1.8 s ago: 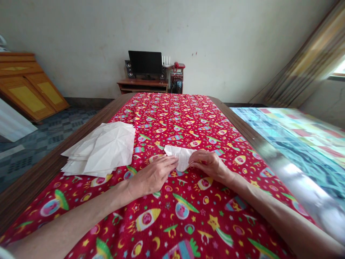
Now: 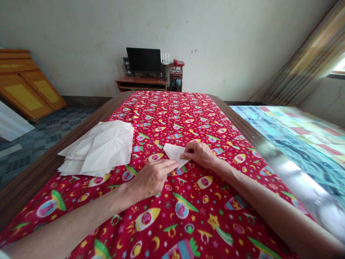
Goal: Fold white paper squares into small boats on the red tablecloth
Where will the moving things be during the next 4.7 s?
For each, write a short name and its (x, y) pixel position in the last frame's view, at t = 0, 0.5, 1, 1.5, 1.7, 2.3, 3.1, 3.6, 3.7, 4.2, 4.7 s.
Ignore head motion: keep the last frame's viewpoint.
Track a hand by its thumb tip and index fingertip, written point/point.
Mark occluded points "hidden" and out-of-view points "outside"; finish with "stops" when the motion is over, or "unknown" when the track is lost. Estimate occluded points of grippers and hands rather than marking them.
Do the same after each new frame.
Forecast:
left hand: (166, 171)/(181, 165) (170, 175)/(185, 168) (172, 175)/(185, 169) (172, 175)/(185, 172) (171, 175)/(185, 170) (166, 174)/(183, 168) (174, 160)/(177, 158) (174, 156)/(177, 143) (174, 155)/(177, 143) (173, 155)/(177, 143) (173, 155)/(174, 147)
right hand: (181, 154)/(186, 156) (180, 154)/(187, 156) (181, 154)/(186, 155) (186, 184)/(178, 166) (190, 180)/(184, 161) (188, 179)/(178, 166) (189, 157)/(194, 162) (189, 156)/(192, 149) (190, 156)/(193, 151) (190, 155)/(192, 148) (191, 154)/(194, 151)

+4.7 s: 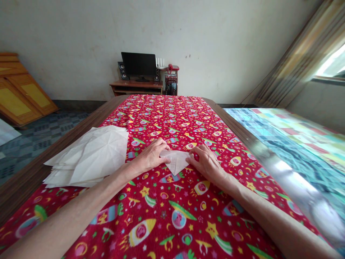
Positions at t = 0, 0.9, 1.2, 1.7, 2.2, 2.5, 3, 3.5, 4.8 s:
left hand: (170, 160)/(170, 152) (171, 157)/(171, 153) (168, 155)/(167, 157) (165, 158)/(168, 160) (176, 176)/(183, 162) (181, 180)/(186, 164) (167, 176)/(172, 161) (156, 168)/(162, 162) (170, 165)/(167, 162)
right hand: (188, 158)/(190, 156) (186, 158)/(185, 157) (186, 158)/(188, 162) (191, 163)/(190, 164) (190, 165)/(191, 166) (189, 170)/(183, 164) (191, 179)/(184, 164) (194, 174)/(188, 170) (186, 161)/(186, 155)

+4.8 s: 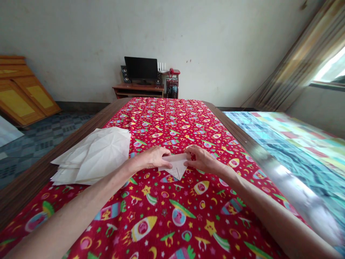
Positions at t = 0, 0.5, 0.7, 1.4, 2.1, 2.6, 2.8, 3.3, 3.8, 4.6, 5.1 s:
small folded white paper: (177, 164) (177, 162) (176, 150) (177, 159) (176, 157) stops
left hand: (171, 166)/(168, 163) (170, 160)/(170, 157) (170, 147)/(170, 148) (167, 164)/(167, 166) (166, 157)/(160, 161) (165, 157)/(161, 157) (167, 158)/(174, 153) (178, 175)/(184, 163) (176, 178)/(180, 163) (161, 170)/(165, 161) (168, 162)/(171, 156)
right hand: (186, 162)/(186, 157) (187, 158)/(188, 159) (188, 149)/(188, 151) (189, 166)/(187, 167) (188, 158)/(191, 164) (188, 159)/(190, 162) (187, 159)/(190, 162) (188, 158)/(189, 160) (183, 183)/(179, 164) (187, 171)/(187, 168) (180, 161)/(182, 161)

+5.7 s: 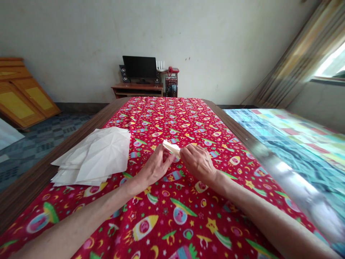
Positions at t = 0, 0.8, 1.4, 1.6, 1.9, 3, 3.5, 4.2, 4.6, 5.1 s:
small folded white paper: (171, 148) (175, 156) (175, 163) stops
left hand: (174, 154)/(172, 145) (168, 155)/(174, 154) (167, 162)/(175, 158) (168, 163)/(176, 157) (167, 164)/(175, 157) (167, 165)/(171, 166) (170, 167)/(172, 167) (172, 169)/(176, 170) (169, 163)/(168, 165) (169, 160)/(165, 164)
right hand: (182, 153)/(184, 157) (181, 156)/(179, 149) (182, 160)/(180, 159) (184, 162)/(181, 160) (187, 161)/(182, 159) (187, 162)/(184, 163) (186, 163)/(183, 162) (185, 164)/(181, 163) (183, 162)/(183, 166) (183, 159)/(186, 162)

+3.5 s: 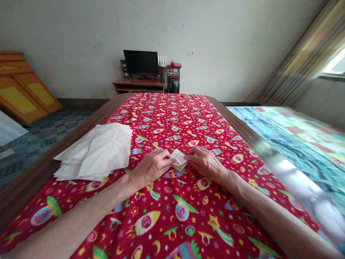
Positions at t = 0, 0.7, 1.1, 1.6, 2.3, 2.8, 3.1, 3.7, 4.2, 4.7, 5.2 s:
left hand: (172, 164)/(174, 164) (174, 166)/(178, 167) (171, 160)/(170, 162) (171, 156)/(167, 160) (172, 155)/(171, 152) (174, 169)/(180, 157) (174, 169)/(181, 156) (168, 169)/(174, 158) (173, 155)/(167, 158) (175, 153)/(170, 158) (181, 161)/(181, 155)
right hand: (188, 160)/(185, 159) (187, 161)/(183, 160) (185, 159)/(185, 163) (185, 156)/(188, 159) (185, 156)/(189, 158) (186, 155)/(186, 155) (188, 166)/(176, 159) (202, 169)/(187, 160) (199, 167)/(186, 162) (191, 160)/(185, 154) (187, 154)/(181, 149)

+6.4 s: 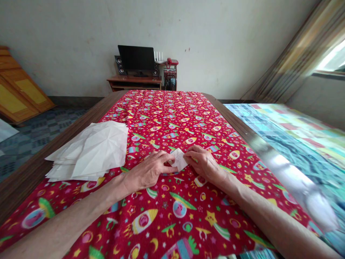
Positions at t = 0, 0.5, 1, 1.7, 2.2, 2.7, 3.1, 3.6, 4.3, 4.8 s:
small folded white paper: (179, 159) (178, 159) (178, 155) (178, 154) (180, 154) (181, 153) (178, 152) (177, 155) (176, 153) (174, 148)
left hand: (166, 170)/(180, 172) (168, 164)/(176, 162) (171, 160)/(172, 161) (171, 154)/(168, 157) (174, 156)/(179, 151) (177, 170)/(184, 156) (176, 168)/(184, 155) (166, 166)/(172, 157) (170, 158)/(176, 153) (172, 152)/(171, 139)
right hand: (187, 157)/(184, 159) (186, 168)/(182, 165) (187, 161)/(184, 164) (187, 156)/(190, 160) (187, 156)/(190, 160) (186, 156)/(189, 160) (190, 171)/(177, 158) (197, 172)/(183, 161) (183, 157)/(184, 160) (180, 152)/(182, 156)

